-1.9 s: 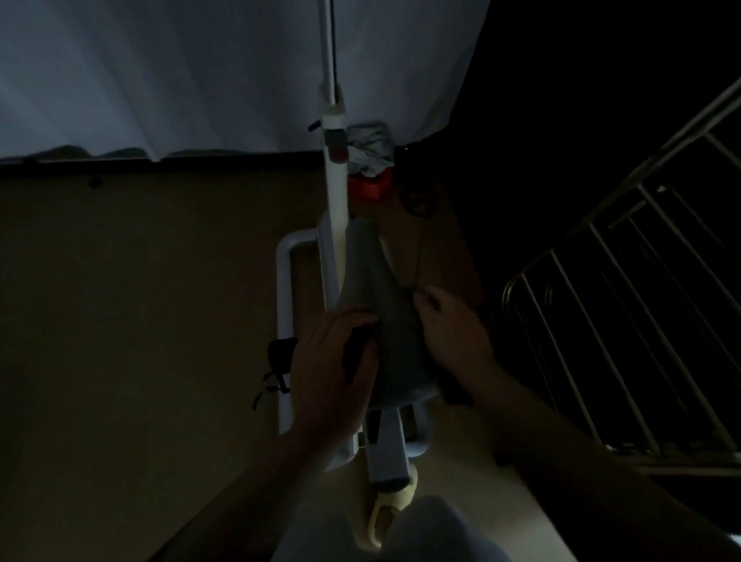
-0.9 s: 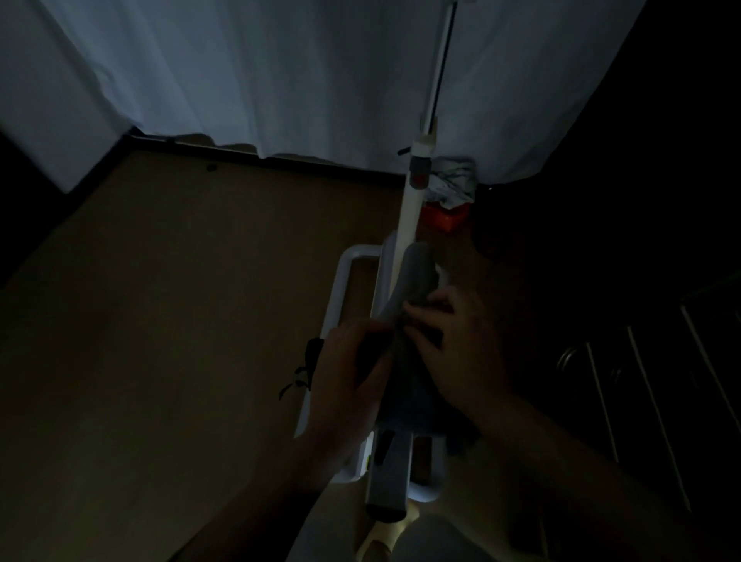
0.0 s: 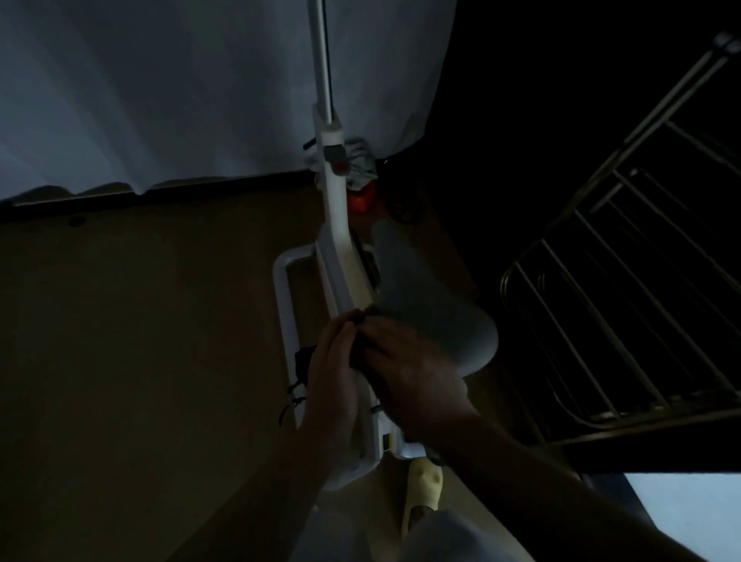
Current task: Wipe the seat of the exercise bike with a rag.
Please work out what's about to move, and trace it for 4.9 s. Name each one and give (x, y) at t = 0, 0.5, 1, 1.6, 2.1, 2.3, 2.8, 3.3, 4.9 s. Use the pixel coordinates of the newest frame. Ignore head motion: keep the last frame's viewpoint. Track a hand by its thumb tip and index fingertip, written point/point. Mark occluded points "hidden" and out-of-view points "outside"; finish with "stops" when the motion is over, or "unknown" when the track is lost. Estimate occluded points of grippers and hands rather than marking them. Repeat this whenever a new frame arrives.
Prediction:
gray rag: (373, 336) (393, 335) (417, 331) (458, 331) (452, 303) (426, 281) (410, 258) (393, 263) (389, 341)
left hand: (348, 324)/(367, 310) (358, 331)/(381, 325) (392, 342)/(413, 323) (432, 308)/(415, 283) (411, 294)/(402, 275) (405, 293)/(404, 279) (394, 289)/(395, 275) (385, 292)/(391, 282) (353, 337)/(367, 330)
right hand: (363, 366)/(349, 345) (396, 329)/(398, 309) (390, 339)/(426, 300) (454, 283)/(453, 282) (433, 302)/(450, 254) (397, 257)/(417, 234) (399, 256)/(397, 217) (379, 261)/(370, 264) (390, 356)/(377, 335)

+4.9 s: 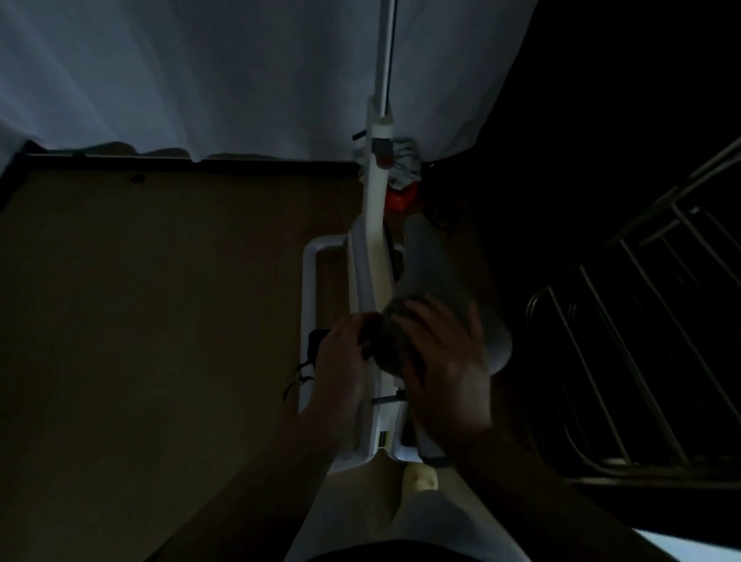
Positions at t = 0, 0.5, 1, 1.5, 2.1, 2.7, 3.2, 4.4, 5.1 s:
gray rag: (401, 330) (395, 335) (455, 339) (486, 346) (461, 307) (437, 262) (435, 271) (426, 253) (417, 261)
left hand: (366, 320)/(381, 317) (364, 311)/(386, 314) (374, 321)/(396, 316) (432, 339)/(437, 309) (440, 302)/(433, 282) (410, 290)/(414, 277) (410, 293)/(418, 286) (409, 294)/(417, 288) (391, 295)/(398, 288)
right hand: (399, 345)/(389, 323) (389, 346)/(395, 316) (469, 313)/(481, 301) (506, 310)/(504, 307) (460, 272)/(466, 268) (419, 264)/(443, 223) (428, 280)/(409, 248) (414, 262)/(415, 216) (391, 270)/(399, 275)

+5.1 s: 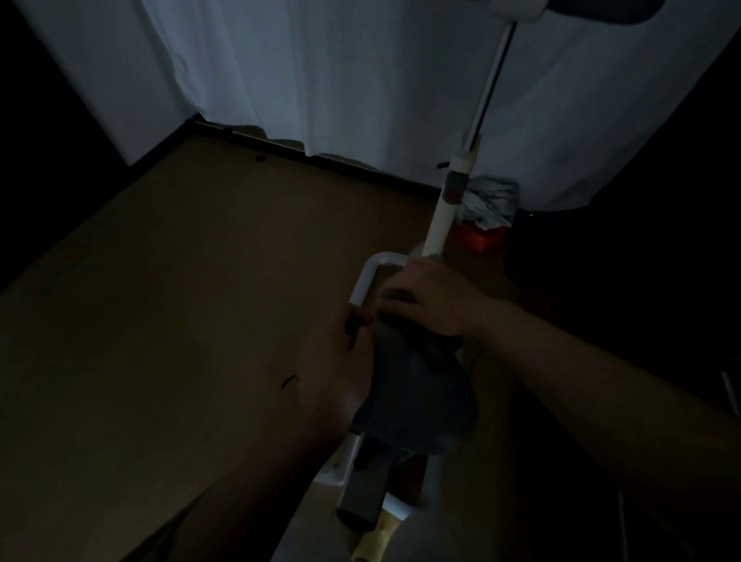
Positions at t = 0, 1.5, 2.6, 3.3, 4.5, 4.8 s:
gray rag: (410, 301) (416, 327) (427, 417) (471, 414) (466, 404) (462, 402)
left hand: (364, 326)/(374, 321) (356, 361)/(371, 341) (368, 368)/(400, 360) (408, 364)/(428, 355) stops
right hand: (377, 301)/(387, 309) (419, 337)/(413, 321) (400, 410)/(437, 412) (484, 412)/(488, 418) (449, 389)/(487, 404) (446, 390)/(479, 395)

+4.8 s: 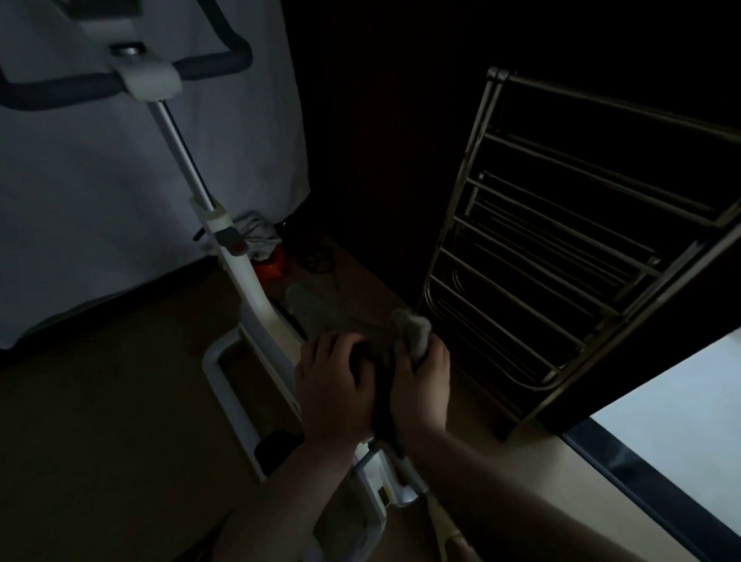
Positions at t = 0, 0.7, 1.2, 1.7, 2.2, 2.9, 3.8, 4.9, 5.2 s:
gray rag: (410, 338) (413, 342) (413, 337) (382, 341) (383, 344) (394, 356) (414, 352) (404, 349) (379, 361)
right hand: (398, 342)/(411, 325) (403, 342)/(417, 333) (410, 330)/(429, 321) (382, 372)/(370, 342) (377, 372)/(378, 333) (398, 345)/(399, 328) (428, 331)/(432, 330) (401, 334)/(410, 324) (366, 345)/(370, 314)

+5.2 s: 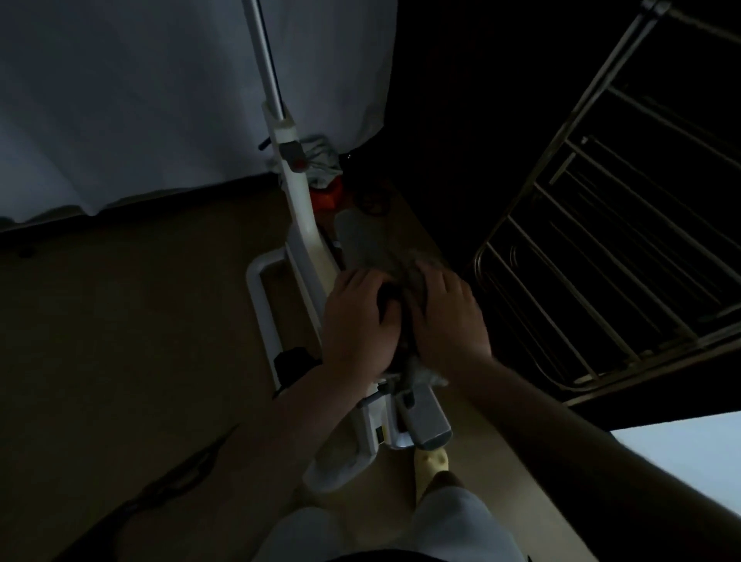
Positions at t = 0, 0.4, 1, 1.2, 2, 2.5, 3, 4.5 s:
gray rag: (413, 307) (399, 284) (345, 221) (351, 258) (346, 306) (345, 306) (371, 276) (452, 296)
left hand: (391, 295)/(393, 289) (360, 278)/(366, 261) (350, 280)/(363, 269) (345, 282)/(350, 280) (316, 362)/(327, 338) (316, 356)/(322, 344) (365, 297)/(371, 284) (391, 310)/(392, 279)
right hand: (404, 287)/(417, 257) (378, 264)/(391, 228) (337, 228)/(331, 204) (339, 269)/(338, 273) (333, 315)/(322, 311) (338, 307)/(328, 308) (387, 304)/(364, 272) (444, 304)/(452, 293)

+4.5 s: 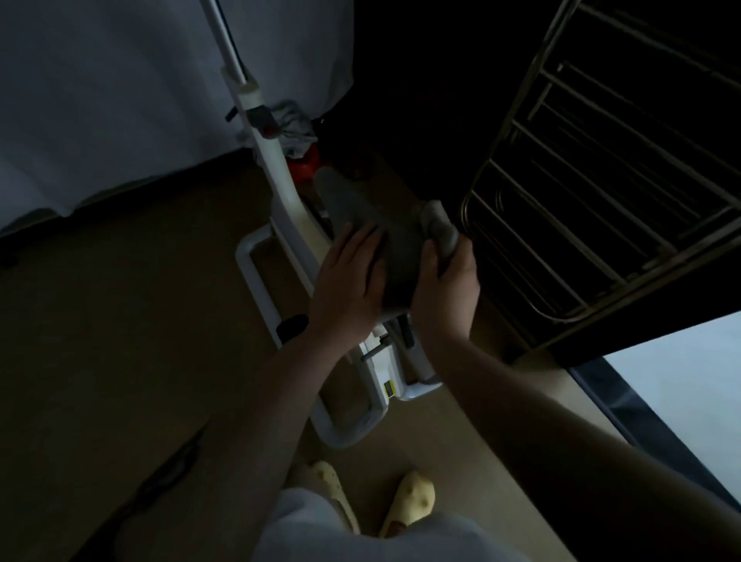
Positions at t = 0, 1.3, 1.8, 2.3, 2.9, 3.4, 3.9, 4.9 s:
gray rag: (438, 235) (414, 279) (444, 271) (440, 246) (413, 235) (355, 187) (343, 202) (321, 209)
left hand: (380, 255)/(378, 227) (367, 258)/(397, 228) (381, 256)/(406, 235) (387, 216)/(396, 214) (371, 194)/(349, 169) (342, 188)/(322, 167) (339, 222)/(340, 200) (344, 245)/(352, 230)
right hand: (430, 243)/(437, 232) (373, 275)/(423, 277) (424, 263)/(461, 268) (429, 232)/(445, 226) (393, 220)/(391, 206) (350, 199)/(352, 156) (320, 204)/(316, 210) (315, 200)/(318, 198)

